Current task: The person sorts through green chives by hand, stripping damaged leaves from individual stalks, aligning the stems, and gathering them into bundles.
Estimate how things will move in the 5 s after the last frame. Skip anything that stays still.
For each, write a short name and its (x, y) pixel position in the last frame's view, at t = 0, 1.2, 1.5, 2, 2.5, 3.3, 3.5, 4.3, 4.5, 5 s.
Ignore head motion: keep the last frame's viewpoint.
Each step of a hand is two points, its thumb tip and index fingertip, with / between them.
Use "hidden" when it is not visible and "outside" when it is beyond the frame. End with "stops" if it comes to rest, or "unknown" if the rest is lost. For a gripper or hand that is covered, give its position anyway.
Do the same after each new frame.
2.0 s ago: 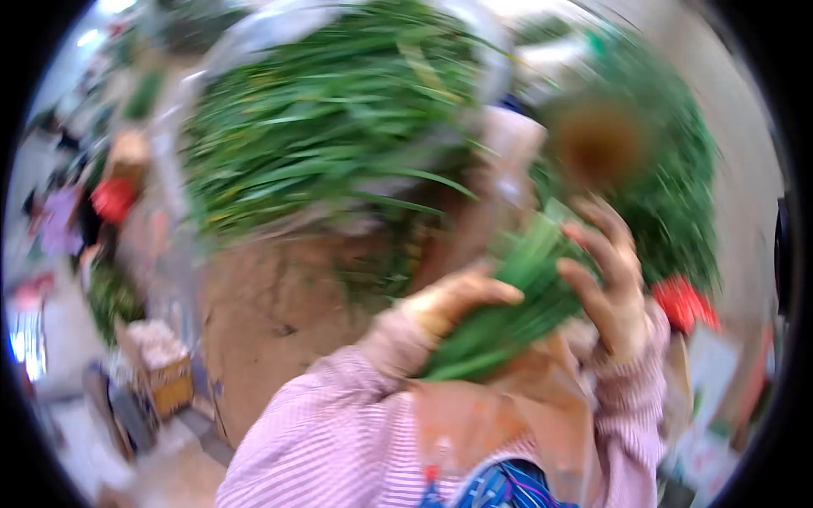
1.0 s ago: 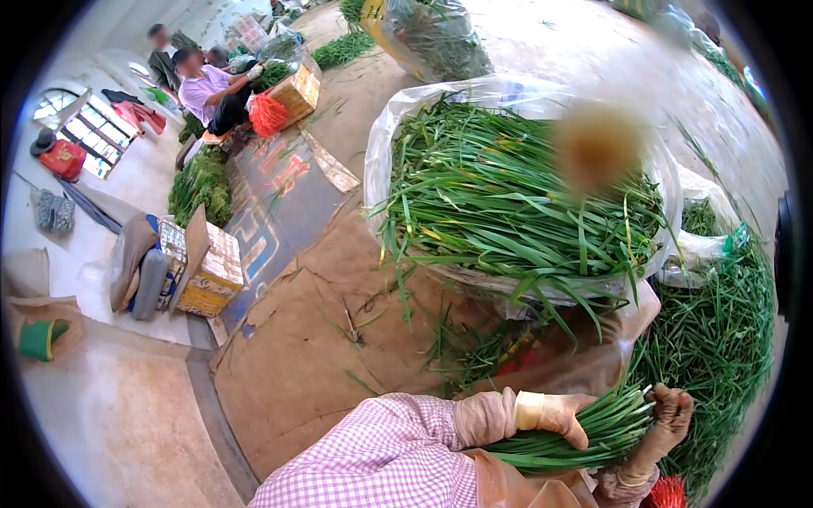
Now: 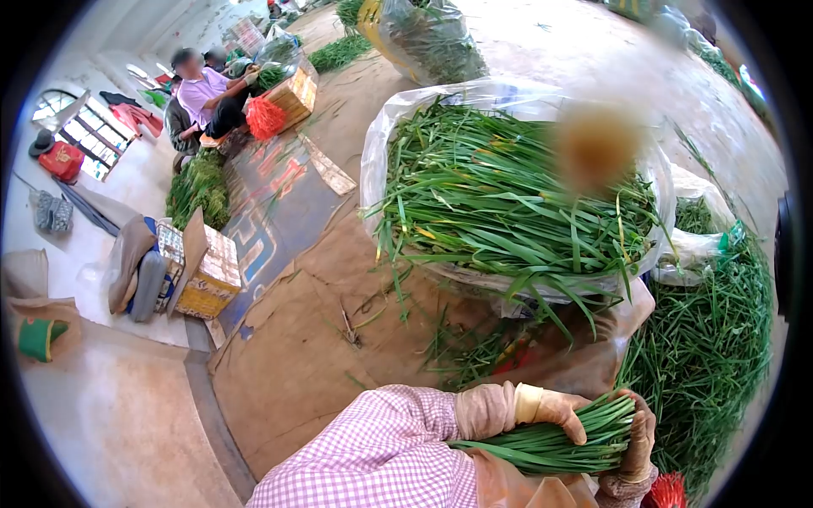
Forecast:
neat bunch of green chives: (559, 442) (550, 433) (550, 442) (552, 436) (567, 439) (555, 435) (549, 458) (580, 452) (550, 440) (577, 469)
left hand: (580, 443)/(608, 430) (599, 435)/(614, 416) (595, 449)/(598, 439) (603, 416)/(603, 396) (610, 395)/(609, 400) (628, 403)/(637, 393) (602, 451)/(624, 451) unknown
right hand: (646, 408)/(625, 395) (637, 416)/(637, 374) (624, 411)/(634, 368) (626, 400)/(633, 387) (626, 405)/(635, 386) (647, 419)/(651, 402) (649, 415)/(653, 399) (611, 424)/(613, 403) (637, 434)/(634, 416) (686, 445)/(691, 428)

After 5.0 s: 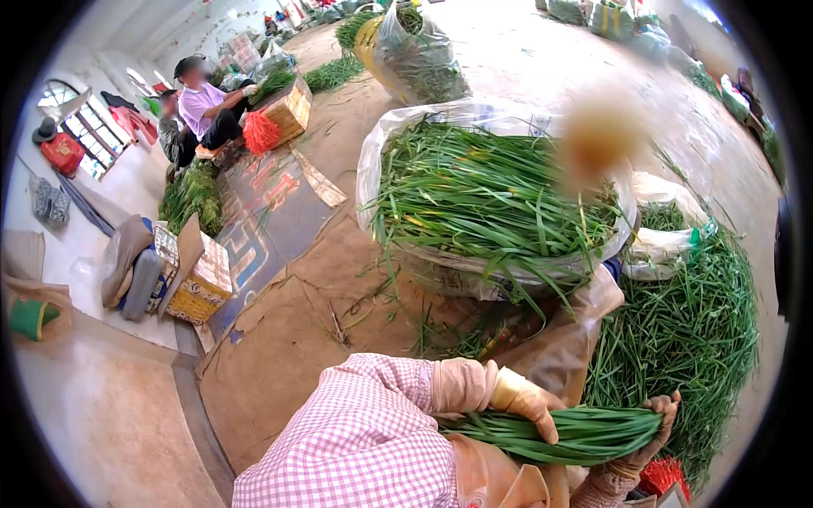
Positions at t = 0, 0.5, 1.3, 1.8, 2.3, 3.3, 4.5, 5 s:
neat bunch of green chives: (565, 434) (643, 412) (624, 368) (647, 320) (632, 334) (555, 375) (579, 382) (576, 385)
left hand: (551, 444)/(569, 436) (567, 384)/(560, 397) (594, 395)/(602, 404) (613, 396)/(623, 394) (607, 389)/(619, 380) (481, 394)/(505, 383) (500, 396)/(517, 383) (498, 399)/(518, 379)
right hand: (673, 406)/(676, 390) (719, 450)/(724, 441) (558, 429)/(565, 428) (532, 434)/(542, 432) (622, 405)/(630, 380) (694, 437)/(691, 426) (616, 385)/(619, 391) (617, 387)/(615, 384)

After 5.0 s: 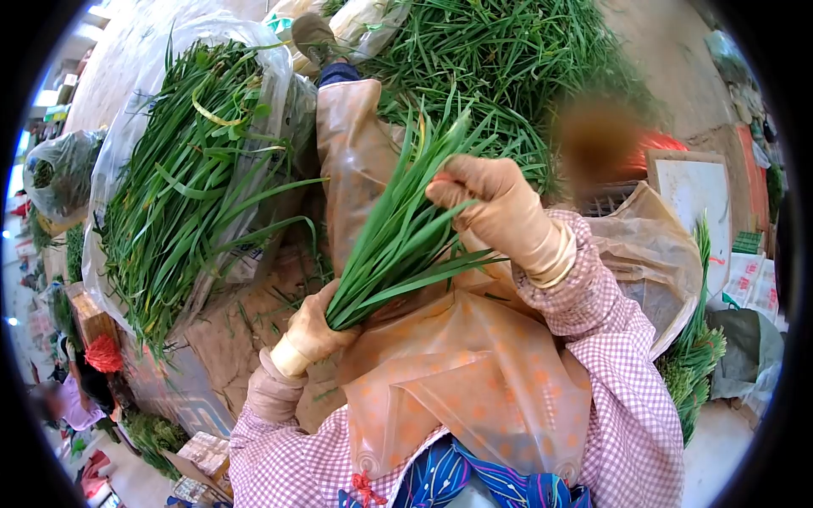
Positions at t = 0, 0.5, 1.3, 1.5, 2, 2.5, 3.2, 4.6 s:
neat bunch of green chives: (396, 235) (424, 240) (436, 246) (434, 250) (432, 248) (388, 235) (352, 240) (404, 200)
left hand: (362, 325)/(356, 285) (362, 319)/(359, 288) (363, 325)/(363, 287) (363, 325)/(363, 288) (365, 323)/(364, 287) (356, 332)/(357, 295) (336, 344)/(348, 321) (331, 279)/(320, 233)
right hand: (430, 195)/(429, 190) (577, 108)/(569, 99) (538, 139)/(527, 148) (484, 199)/(487, 204) (508, 141)/(510, 153) (528, 146)/(521, 150) (534, 122)/(503, 133) (439, 154)/(416, 140)

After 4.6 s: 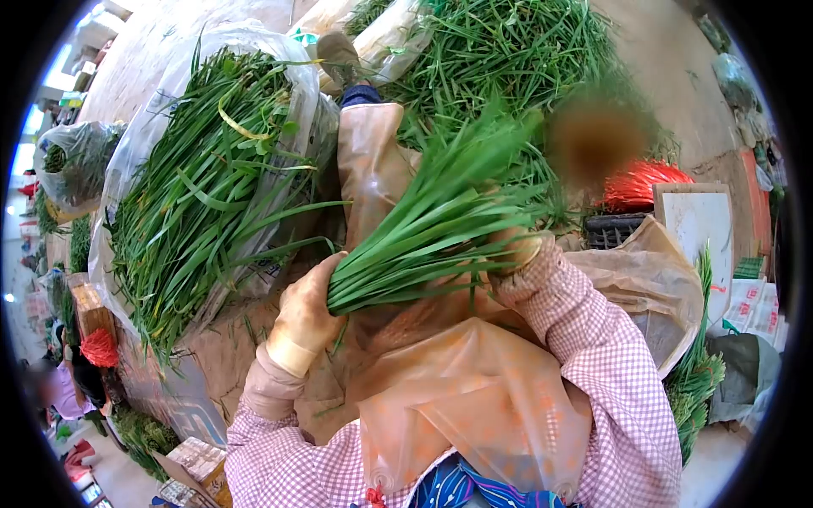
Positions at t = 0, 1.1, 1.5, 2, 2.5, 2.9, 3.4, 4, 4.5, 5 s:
neat bunch of green chives: (426, 229) (435, 246) (434, 241) (428, 242) (434, 240) (431, 241) (436, 236) (435, 239) (436, 228) (484, 216)
left hand: (350, 300)/(342, 255) (344, 295)/(366, 257) (347, 295)/(365, 253) (342, 296)/(360, 252) (343, 293)/(363, 249) (346, 289)/(361, 241) (346, 289)/(366, 250) (343, 289)/(365, 248) (351, 291)/(358, 227) (421, 366)/(440, 344)
right hand: (463, 186)/(441, 170) (541, 150)/(540, 147) (543, 185)/(539, 179) (473, 214)/(477, 205) (587, 153)/(587, 156) (592, 212)/(574, 224) (496, 231)/(505, 237) (494, 177)/(501, 184) (573, 153)/(575, 141) (443, 292)/(390, 262)

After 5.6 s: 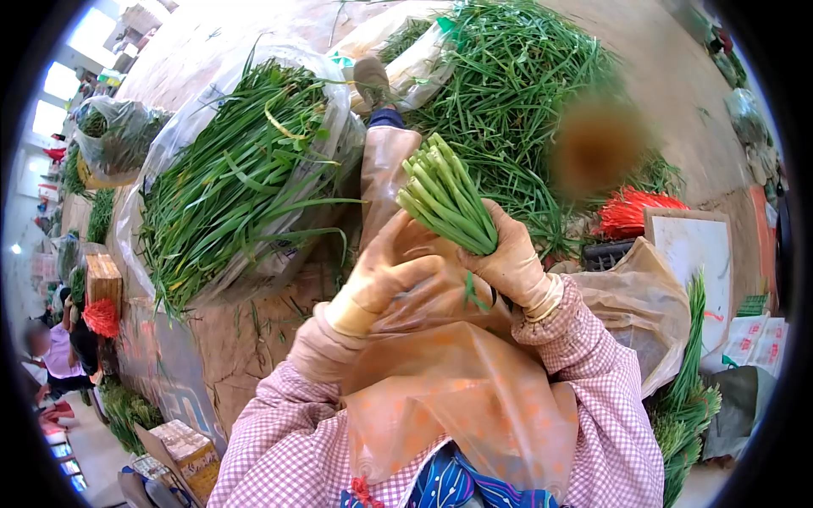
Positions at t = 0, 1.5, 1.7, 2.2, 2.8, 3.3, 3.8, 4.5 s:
neat bunch of green chives: (464, 216) (640, 267) (746, 311) (700, 297) stops
left hand: (439, 261)/(433, 204) (414, 149)/(413, 154) (474, 165)/(473, 183) (518, 264)/(511, 255) (265, 262)/(264, 237) (185, 193)/(179, 169) (271, 135)/(261, 108) (266, 127)/(259, 109)
right hand: (457, 249)/(467, 203) (619, 308)/(638, 254) (721, 332)/(742, 301) (683, 311)/(699, 305) (537, 181)/(525, 141) (299, 147)/(302, 141) (359, 138)/(356, 137) (370, 161)/(367, 161)

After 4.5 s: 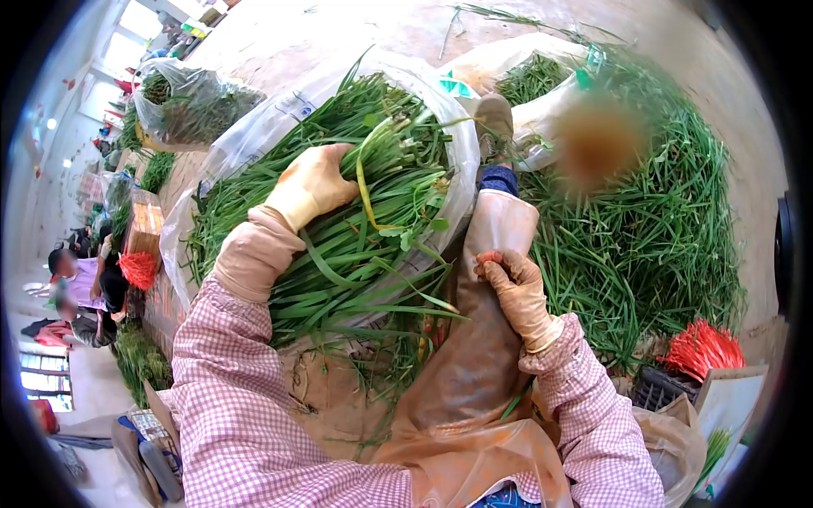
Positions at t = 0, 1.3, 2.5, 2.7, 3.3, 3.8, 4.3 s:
untrimmed bunch of chives with weeds: (333, 188) (345, 197) (283, 229) (274, 241) (261, 273) (263, 298) (298, 289)
left hand: (364, 182)/(357, 149) (365, 212)/(369, 172) (312, 231)/(275, 172) (310, 249)/(265, 183) (235, 331)/(228, 297) (246, 210)/(287, 191) (271, 311)/(209, 265)
right hand: (484, 266)/(479, 261) (487, 264)/(482, 257) (254, 252)/(263, 192) (250, 239)/(261, 175) (270, 264)/(266, 209) (267, 287)/(264, 238) (373, 205)/(350, 184)

